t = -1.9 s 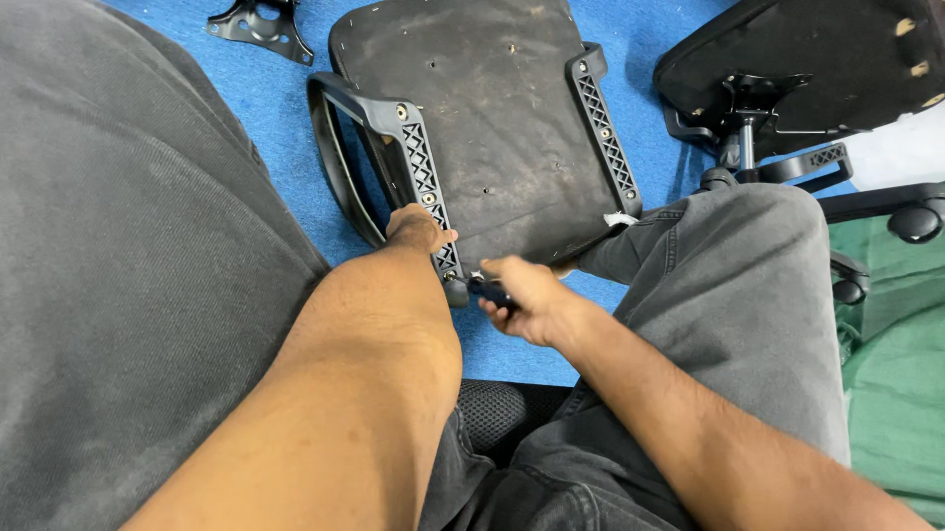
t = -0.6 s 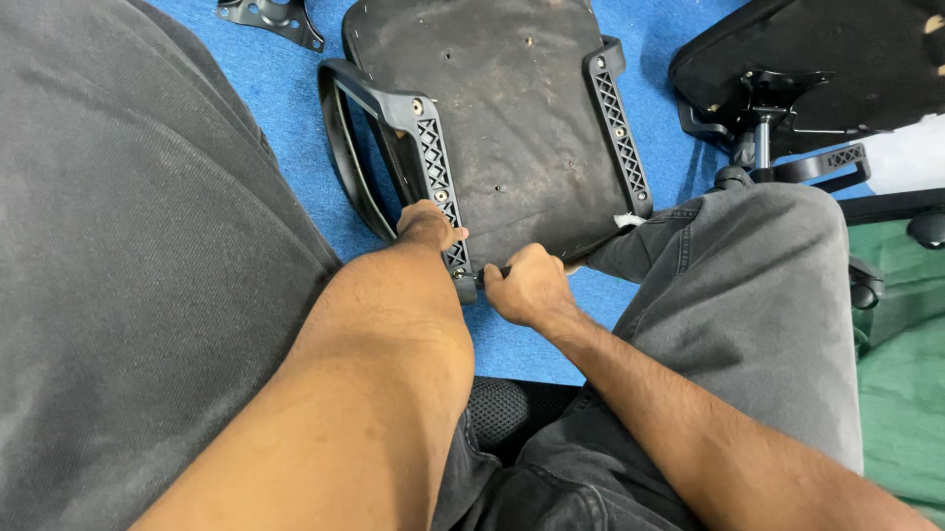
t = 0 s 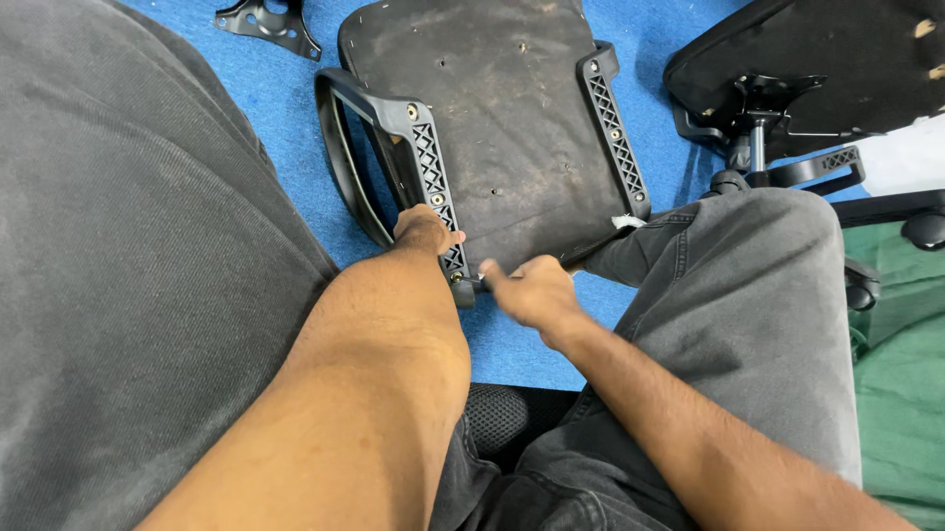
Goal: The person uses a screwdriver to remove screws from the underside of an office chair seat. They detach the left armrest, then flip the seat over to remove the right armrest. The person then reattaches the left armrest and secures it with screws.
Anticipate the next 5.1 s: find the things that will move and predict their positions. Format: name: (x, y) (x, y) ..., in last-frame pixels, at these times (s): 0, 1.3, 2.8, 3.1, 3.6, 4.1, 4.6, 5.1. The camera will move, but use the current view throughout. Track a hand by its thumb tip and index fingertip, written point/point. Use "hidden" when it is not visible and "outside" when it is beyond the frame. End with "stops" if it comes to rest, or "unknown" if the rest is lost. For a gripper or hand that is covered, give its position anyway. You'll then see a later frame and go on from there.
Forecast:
left hand: (465, 235)/(424, 227) (459, 205)/(406, 216) stops
right hand: (490, 269)/(509, 292) (498, 271)/(519, 303) (483, 278)/(511, 258) (483, 280)/(515, 251) (494, 283)/(517, 258) (495, 282)/(518, 281) (501, 284)/(515, 253) (496, 272)/(514, 265)

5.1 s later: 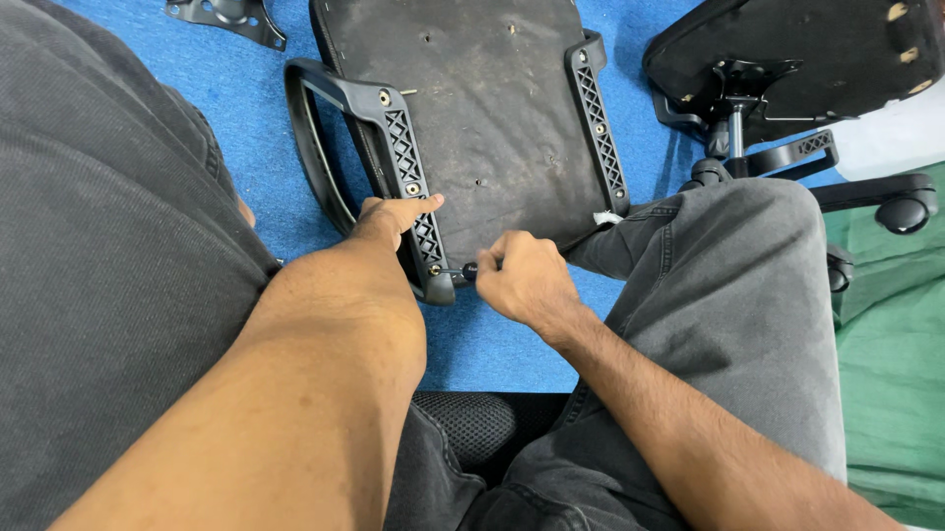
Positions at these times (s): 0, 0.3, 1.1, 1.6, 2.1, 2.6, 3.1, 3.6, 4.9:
black-handled screwdriver: (474, 271) (473, 268) (475, 270) (475, 270) (477, 272) (470, 209) (484, 199) stops
left hand: (443, 201)/(386, 211) (442, 200)/(386, 211) (442, 199)/(384, 209) (441, 199)/(384, 209) (441, 200)/(387, 211) (435, 194)/(399, 205) (435, 192)/(380, 204) (442, 193)/(390, 208) (441, 186)/(402, 200)
right hand: (479, 264)/(498, 255) (483, 265)/(502, 250) (476, 274)/(510, 251) (484, 278)/(503, 260) (482, 275)/(507, 272) (476, 239)/(494, 227) (436, 250)/(449, 252) (433, 266)/(443, 273) (434, 266)/(442, 258)

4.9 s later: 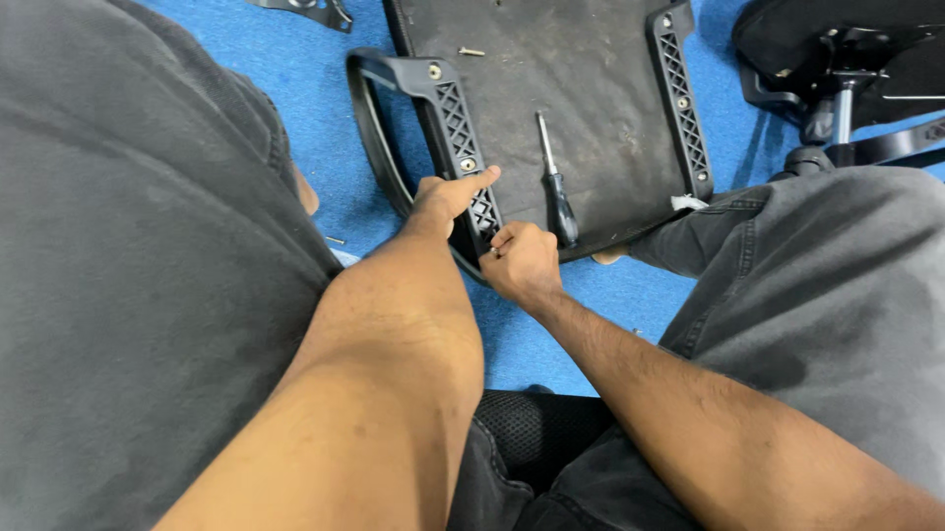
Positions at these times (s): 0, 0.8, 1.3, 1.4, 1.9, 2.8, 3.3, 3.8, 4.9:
left hand: (497, 173)/(456, 188) (494, 180)/(449, 195) (496, 181)/(452, 194) (497, 180)/(455, 194) (495, 178)/(449, 192) (497, 181)/(458, 194) (499, 183)/(454, 197) (499, 183)/(453, 196) (497, 203)/(455, 209)
right hand: (489, 255)/(497, 247) (490, 258)/(495, 253) (487, 262)/(507, 255) (488, 258)/(502, 262) (485, 258)/(503, 262) (489, 256)/(499, 261) (491, 261)/(499, 251) (490, 258)/(501, 266) (451, 276)/(456, 271)

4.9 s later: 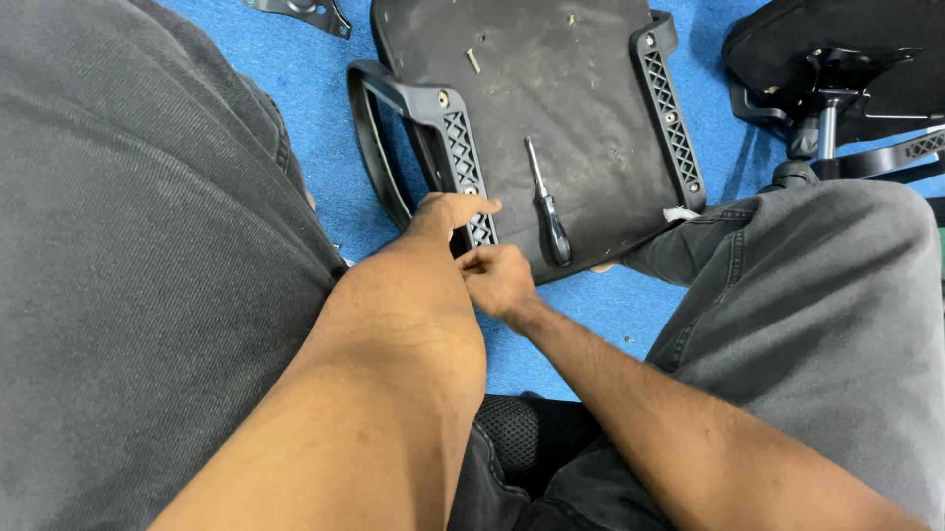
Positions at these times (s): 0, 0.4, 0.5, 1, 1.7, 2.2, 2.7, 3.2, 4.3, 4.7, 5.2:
black loop armrest with grey trim: (422, 165) (453, 160) (475, 164) (514, 184) (514, 184) (507, 180) (515, 176) (539, 169) (568, 175) (565, 179) (567, 107)
silver screw: (472, 60) (472, 60) (472, 60) (472, 60) (472, 60) (472, 60) (472, 60) (472, 60) (442, 215) hidden hidden
left hand: (497, 205)/(455, 212) (514, 182)/(492, 192) (508, 168)/(499, 177) (429, 117)/(432, 131) (403, 163)/(407, 174) (426, 173)/(431, 183) (426, 177)/(425, 191) (414, 125)/(409, 128) (421, 223)/(405, 223) (449, 230)/(445, 241) (484, 192)/(432, 191)
right hand: (451, 277)/(456, 272) (442, 286)/(450, 272) (447, 279)/(453, 271) (460, 232)/(458, 237) (510, 207)/(517, 207) (551, 183)/(585, 152) (563, 172)/(589, 157) (603, 155)/(627, 141) (626, 189)/(651, 179) (623, 190)/(654, 176) (626, 137)/(646, 140)

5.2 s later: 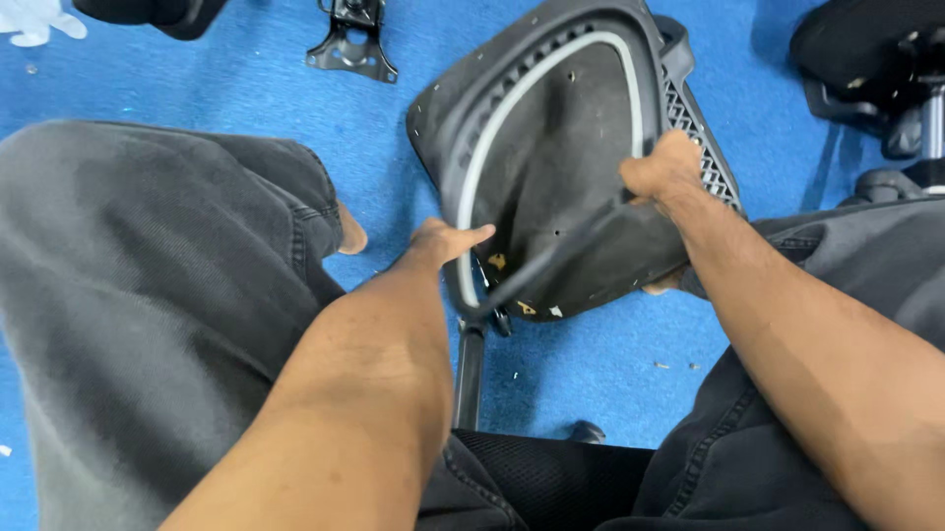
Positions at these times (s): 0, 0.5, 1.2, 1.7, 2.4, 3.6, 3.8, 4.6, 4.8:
black office chair seat: (569, 159) (569, 159) (569, 159) (569, 159) (569, 159) (535, 170) (550, 166) (551, 160) (564, 160)
black loop armrest with grey trim: (546, 155) (432, 113) (307, 106) (366, 159) stops
black-handled screwdriver: (495, 307) (495, 307) (495, 307) (495, 307) (495, 299) (624, 207) (611, 252) (601, 253) (637, 244)
left hand: (484, 229)/(436, 229) (395, 202)/(378, 201) (362, 162)/(338, 189) (488, 272)/(481, 289) (485, 312)/(471, 320) (447, 209)/(439, 237) (441, 207)/(446, 236) (478, 193)/(482, 197) (498, 190)/(494, 194)
right hand: (628, 164)/(651, 163) (527, 170)/(551, 152) (592, 209)/(591, 214) (507, 329)/(504, 325) (514, 356)/(511, 333) (673, 214)/(655, 230) (650, 246)/(641, 264) (653, 245)/(649, 269) (698, 219)/(691, 247)

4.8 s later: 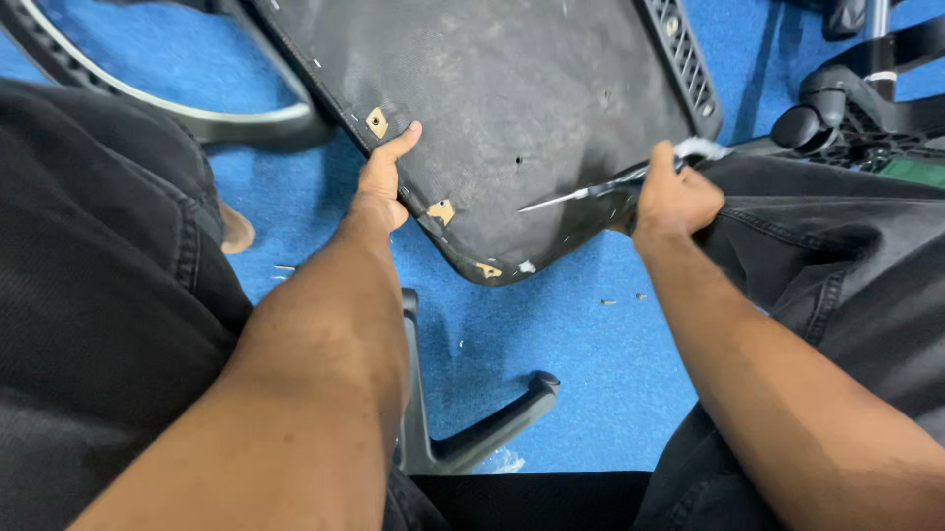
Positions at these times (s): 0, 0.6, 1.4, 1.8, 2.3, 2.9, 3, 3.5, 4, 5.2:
black office chair seat: (487, 81) (464, 8) outside (505, 31) (459, 33) (474, 10) outside (537, 15) hidden hidden
black-handled screwdriver: (594, 190) (712, 101) (712, 145) (732, 78) (684, 78) (711, 159) (728, 165) (871, 214) outside outside
left hand: (414, 124)/(414, 127) (347, 23)/(364, 47) (322, 22)/(309, 31) (354, 37)/(288, 48) (410, 16)/(351, 18) (432, 110)/(462, 167) (437, 116)/(458, 147) (466, 100)/(425, 130) (524, 69)/(293, 101) (482, 134)/(347, 114)
right hand: (664, 144)/(654, 179) (676, 39)/(713, 44) (617, 114)/(666, 124) (609, 151)/(664, 165) (574, 145)/(641, 150) (524, 143)/(585, 154) (515, 144)/(580, 148) (531, 132)/(580, 184) outside outside

